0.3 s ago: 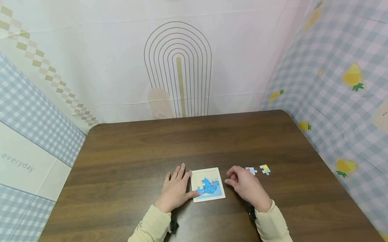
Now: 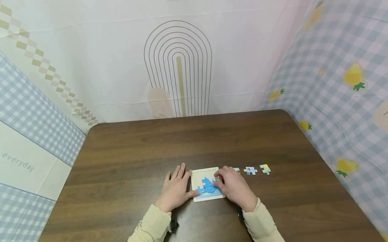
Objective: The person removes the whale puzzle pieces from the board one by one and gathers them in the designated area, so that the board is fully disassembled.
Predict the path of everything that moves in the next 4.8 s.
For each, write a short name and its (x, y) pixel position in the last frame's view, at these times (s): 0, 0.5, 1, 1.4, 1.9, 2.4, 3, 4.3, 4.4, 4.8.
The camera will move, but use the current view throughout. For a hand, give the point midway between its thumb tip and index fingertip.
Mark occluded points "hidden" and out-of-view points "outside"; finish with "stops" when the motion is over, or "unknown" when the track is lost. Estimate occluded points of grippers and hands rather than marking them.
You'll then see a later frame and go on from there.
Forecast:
blue whale-body puzzle piece: (207, 184) (207, 183) (207, 183) (207, 182) (207, 182) (206, 182) (208, 181) (254, 185) stops
right hand: (215, 181) (206, 182) (206, 181) (206, 182) (206, 182) (205, 180) (208, 179) (258, 181) (258, 181) (254, 181)

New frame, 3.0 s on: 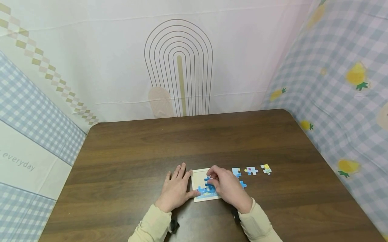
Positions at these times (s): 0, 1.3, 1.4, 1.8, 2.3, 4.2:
blue whale-body puzzle piece: (209, 182) (255, 186) (255, 185) (253, 185) (253, 185) hidden
right hand: (209, 179) (259, 181) (259, 181) (255, 181) (256, 181) (232, 180)

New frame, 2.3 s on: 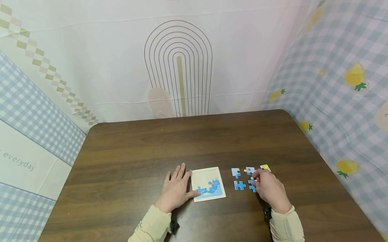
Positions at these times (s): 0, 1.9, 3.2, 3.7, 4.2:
right hand: (256, 181) (231, 180) (217, 182) stops

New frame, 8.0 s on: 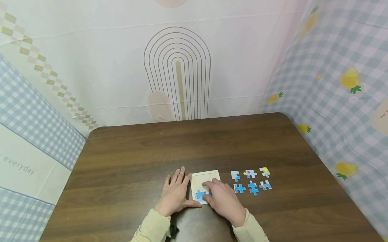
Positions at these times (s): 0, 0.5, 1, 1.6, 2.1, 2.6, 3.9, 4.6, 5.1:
blue corner puzzle piece with a tab: (199, 196) (200, 196) (200, 195) (200, 195) (200, 196) (237, 196) (240, 202) (242, 200) (242, 200)
right hand: (204, 190) (201, 194) (200, 194) (201, 194) (202, 192) (238, 194) (236, 195) (208, 195) (208, 197)

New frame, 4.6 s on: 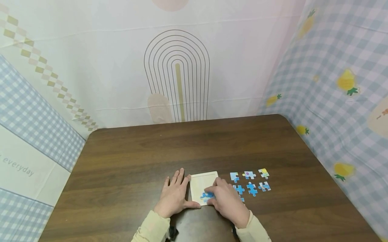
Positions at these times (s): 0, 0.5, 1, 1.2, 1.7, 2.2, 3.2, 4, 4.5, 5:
blue whale-belly edge puzzle piece: (207, 197) (207, 197) (207, 197) (207, 197) (207, 197) (206, 197) (258, 200) stops
right hand: (207, 196) (207, 198) (207, 198) (207, 197) (207, 198) (207, 196) (259, 197) stops

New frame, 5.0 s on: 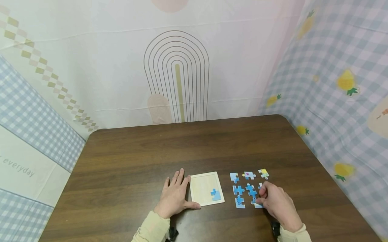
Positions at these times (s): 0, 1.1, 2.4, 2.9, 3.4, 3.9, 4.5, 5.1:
light blue corner puzzle piece: (215, 196) (215, 196) (215, 196) (215, 196) (215, 194) (216, 194) (216, 194) (265, 196)
right hand: (259, 198) (255, 194) (258, 200) (226, 187) (213, 191) (218, 195) (218, 194) (267, 194)

